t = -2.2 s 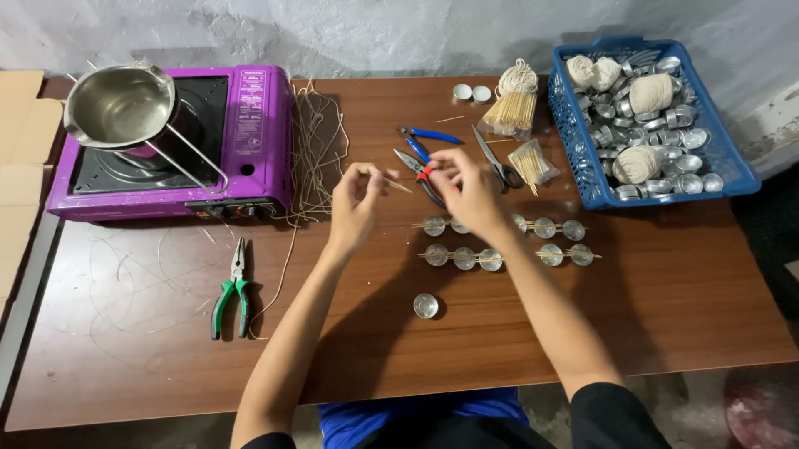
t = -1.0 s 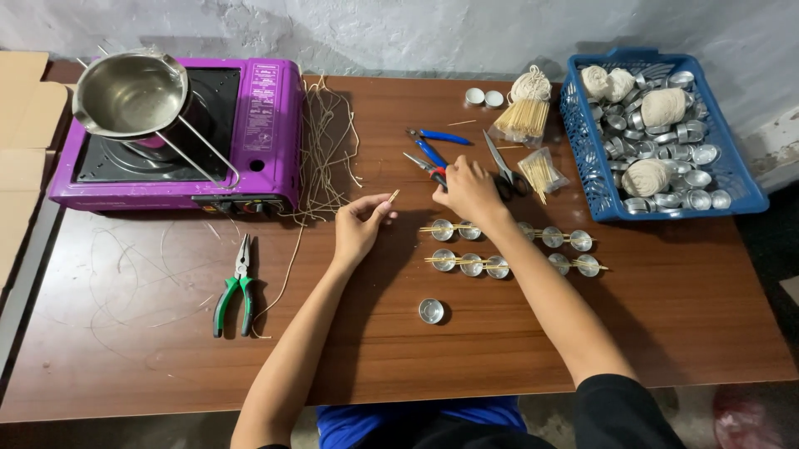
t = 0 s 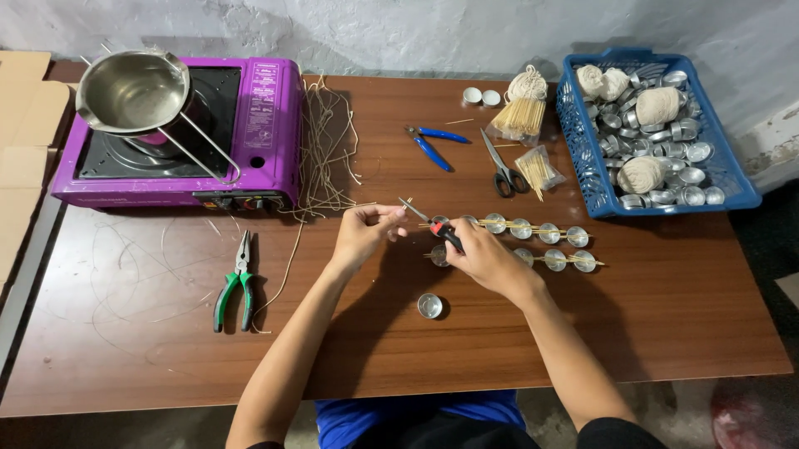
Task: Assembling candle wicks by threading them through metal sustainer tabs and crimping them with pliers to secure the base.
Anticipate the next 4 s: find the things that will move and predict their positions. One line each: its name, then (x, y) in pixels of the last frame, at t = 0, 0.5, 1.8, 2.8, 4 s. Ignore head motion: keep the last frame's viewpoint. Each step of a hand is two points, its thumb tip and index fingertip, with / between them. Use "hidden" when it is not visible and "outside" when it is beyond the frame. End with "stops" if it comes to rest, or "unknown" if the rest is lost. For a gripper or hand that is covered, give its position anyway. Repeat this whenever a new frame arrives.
right hand: (445, 246)/(449, 234) (443, 248)/(451, 242) (432, 252)/(444, 253) stops

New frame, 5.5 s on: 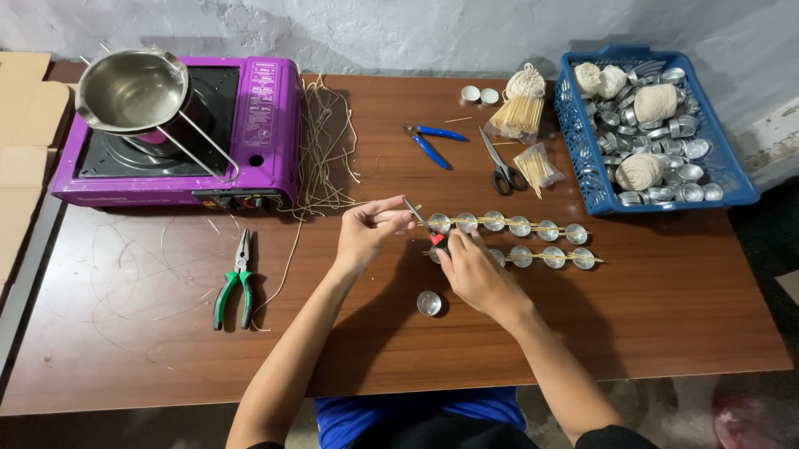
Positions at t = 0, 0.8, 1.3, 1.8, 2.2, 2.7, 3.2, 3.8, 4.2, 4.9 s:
red and black long-nose pliers: (437, 238) (439, 239) (435, 240) (430, 239) (429, 237) (428, 238) (429, 242) (445, 220) (477, 166) (451, 158)
pair of wooden toothpicks: (403, 212) (403, 212) (398, 210) (401, 206) (401, 204) (400, 205) (401, 206) (389, 200) (377, 195) (375, 196)
left hand: (413, 218)/(404, 197) (417, 219)/(402, 195) (416, 215)/(405, 200) (408, 206)/(403, 199) (404, 208)/(402, 202) (401, 209)/(398, 201) (403, 210)/(401, 203) (391, 203)/(391, 199) (378, 194)/(377, 194) (384, 208)/(382, 202)
right hand: (435, 253)/(448, 252) (434, 254)/(448, 253) (432, 253)/(442, 253) (429, 254)/(437, 258) (426, 252)/(437, 252) (423, 254)/(435, 253) (428, 255)/(437, 254) (442, 235)/(449, 234) (473, 178)/(490, 177) (446, 177)/(460, 166)

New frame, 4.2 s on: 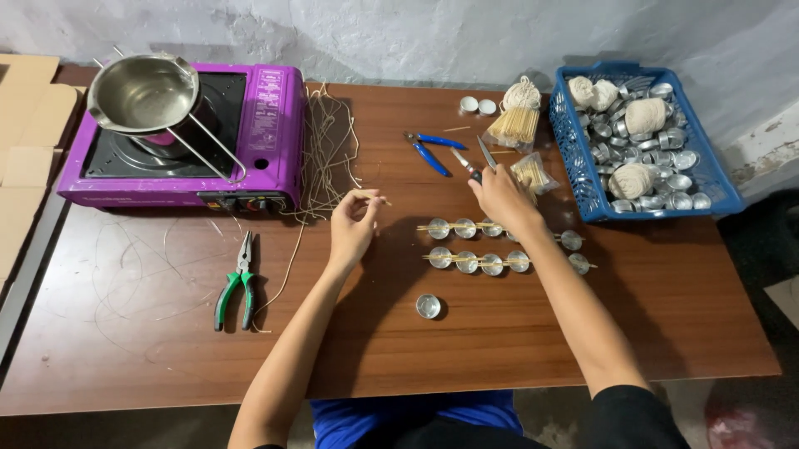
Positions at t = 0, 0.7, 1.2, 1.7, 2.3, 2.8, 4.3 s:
red and black long-nose pliers: (474, 173) (449, 165) stops
black-handled scissors: (492, 163) (492, 163) (492, 163) (492, 163) (492, 163) (492, 163) (510, 175)
pair of wooden toothpicks: (378, 200) (375, 201) (385, 205) (398, 221) stops
length of waxed wick string: hidden hidden hidden hidden hidden (359, 208) (370, 196)
left hand: (379, 198)/(378, 198) (384, 213)/(382, 207) (385, 217)/(381, 208) (390, 224)/(386, 221) (390, 227)/(383, 219) (353, 215)/(345, 211) (366, 198)/(367, 189)
right hand: (470, 185)/(487, 184) (444, 184)/(458, 173) (476, 188)/(484, 176) (503, 190)/(508, 181) (536, 207)/(535, 205) (478, 195)/(478, 189) (512, 197)/(511, 176)

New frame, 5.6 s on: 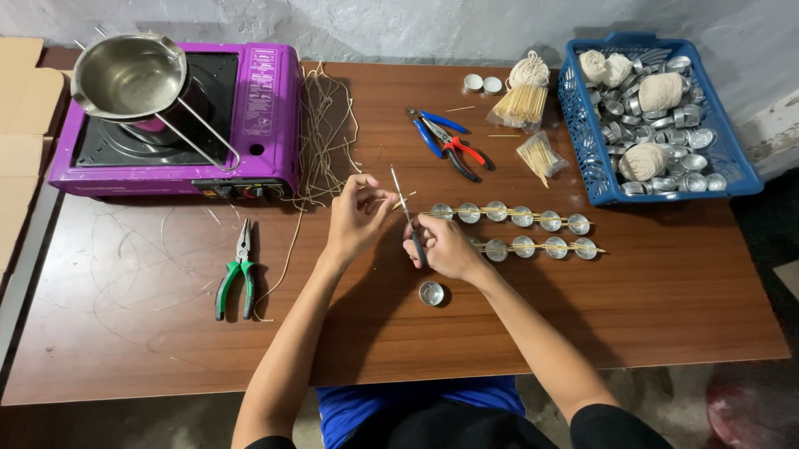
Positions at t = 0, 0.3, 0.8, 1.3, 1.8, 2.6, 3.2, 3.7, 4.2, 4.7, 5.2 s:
black-handled scissors: (411, 224) (405, 222) (461, 174) (520, 166) (502, 155) (512, 163) stops
pair of wooden toothpicks: (397, 205) (397, 205) (397, 205) (397, 205) (397, 205) (397, 205) (390, 208) (402, 181) (444, 202) (440, 209) (439, 210)
length of waxed wick string: (390, 201) (380, 195) hidden hidden hidden hidden hidden hidden (347, 203) stops
short snippet of wick: hidden hidden (400, 156) (400, 156) (400, 156) (399, 164) (367, 180) (366, 176) (415, 204) (419, 206) (422, 207)
left hand: (395, 200)/(377, 185) (387, 197)/(370, 182) (364, 199)/(355, 192) (371, 203)/(365, 190) (389, 218)/(380, 204) (386, 209)/(376, 202) (366, 183)/(365, 180) (368, 178)/(365, 175) (415, 206)/(409, 199) (418, 207)/(415, 202) (427, 214)/(420, 214)
right hand: (401, 247)/(405, 238) (401, 241)/(410, 247) (464, 212)/(461, 198) (527, 183)/(525, 166) (500, 171)/(503, 166) (402, 164)/(405, 167) (394, 205)/(392, 193) (397, 192)/(395, 184) (436, 204)/(447, 202) (435, 209)/(446, 210) (432, 212)/(444, 214)

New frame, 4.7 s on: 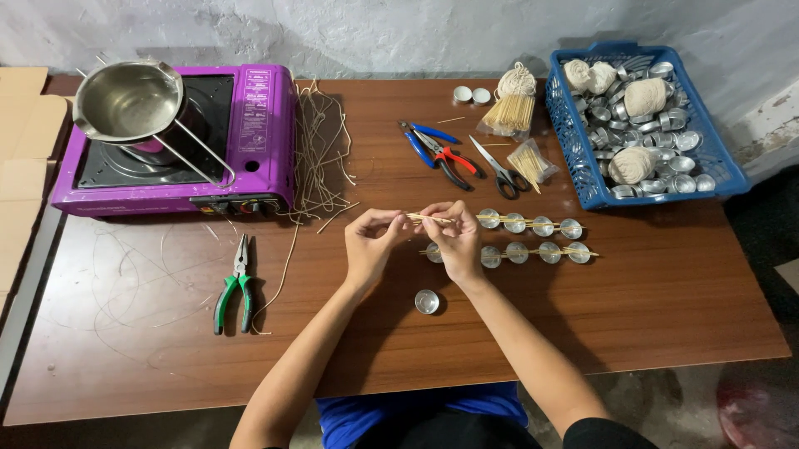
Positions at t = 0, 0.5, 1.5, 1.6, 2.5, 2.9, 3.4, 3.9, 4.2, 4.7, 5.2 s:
pair of wooden toothpicks: (428, 218) (426, 219) (419, 232) (420, 232) (417, 231) (414, 231) (416, 231) (413, 229) (414, 231) (408, 231) (408, 234)
short snippet of wick: (407, 216) (410, 217) (416, 227) (416, 227) (413, 228) (417, 229) (416, 228) (413, 226) hidden hidden hidden
left hand: (407, 217)/(404, 212) (416, 223)/(409, 223) (421, 240)/(412, 217) (422, 240)/(414, 219) (423, 237)/(413, 221) (425, 241)/(413, 218) (420, 237)/(416, 229) (416, 234)/(414, 227) (417, 234)/(416, 229) (415, 232)/(412, 223) (412, 234)/(407, 228)
right hand: (424, 218)/(434, 219) (420, 221)/(432, 223) (415, 238)/(426, 236) (417, 240)/(426, 238) (419, 231)/(418, 230) (421, 228)/(417, 228) (421, 230)/(420, 232) stops

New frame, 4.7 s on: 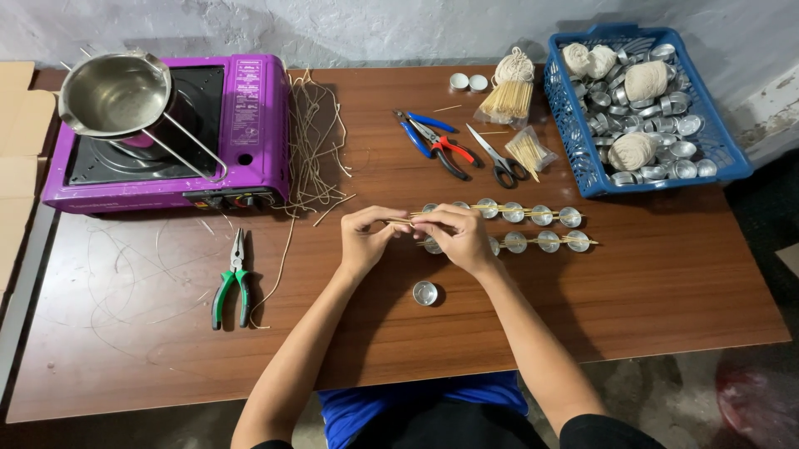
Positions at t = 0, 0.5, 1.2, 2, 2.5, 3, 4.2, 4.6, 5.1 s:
pair of wooden toothpicks: (404, 222) (404, 224) (406, 219) (412, 217) (416, 216) stops
right hand: (412, 224)/(409, 223) (413, 224)/(410, 222) (411, 221)/(407, 219) (419, 217)/(416, 217) (419, 220)/(418, 216) (423, 214)/(420, 210) (418, 213)/(415, 218) (425, 219)/(427, 196) (427, 209)/(426, 207)

